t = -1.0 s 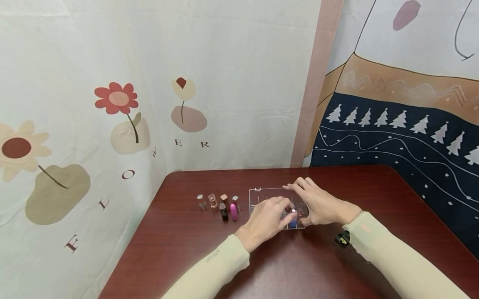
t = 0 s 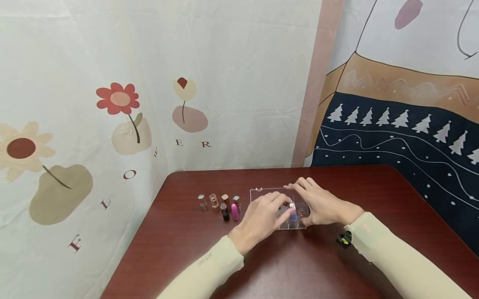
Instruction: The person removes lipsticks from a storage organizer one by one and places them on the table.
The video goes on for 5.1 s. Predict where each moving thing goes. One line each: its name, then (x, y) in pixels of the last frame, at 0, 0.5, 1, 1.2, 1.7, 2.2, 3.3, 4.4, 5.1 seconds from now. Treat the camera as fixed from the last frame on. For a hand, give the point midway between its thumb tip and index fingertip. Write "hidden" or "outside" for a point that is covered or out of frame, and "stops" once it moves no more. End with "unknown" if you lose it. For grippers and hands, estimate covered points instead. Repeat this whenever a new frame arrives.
blue and pink gradient lipstick: (293, 213) (284, 208) (273, 206) (269, 207) (257, 208) (248, 212) (227, 222) (215, 215) (215, 213)
left hand: (286, 208) (278, 206) (266, 204) (263, 204) (250, 206) (240, 209) (218, 219) (207, 210) (206, 207)

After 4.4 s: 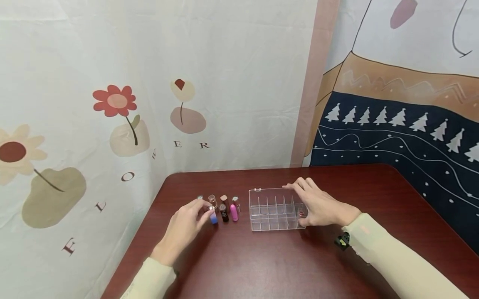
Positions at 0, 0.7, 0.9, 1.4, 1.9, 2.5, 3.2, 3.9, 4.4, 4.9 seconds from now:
left hand: (205, 211) (205, 209) (204, 208) (203, 205) (211, 199) (235, 199) (266, 202) (289, 208) (297, 209) (296, 211)

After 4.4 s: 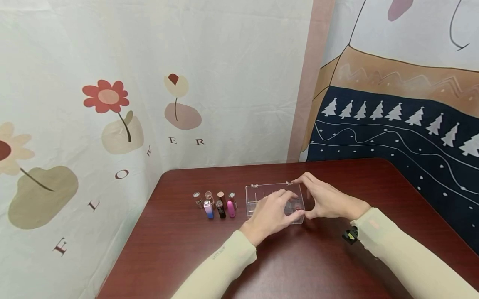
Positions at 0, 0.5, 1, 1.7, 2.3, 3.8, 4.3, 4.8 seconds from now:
rose-brown lipstick with clear cap: (297, 209) (297, 208) (297, 207) (289, 204) (271, 207) (228, 221) (214, 218) (203, 216)
left hand: (294, 206) (293, 207) (292, 203) (282, 198) (262, 201) (218, 216) (204, 214) (193, 212)

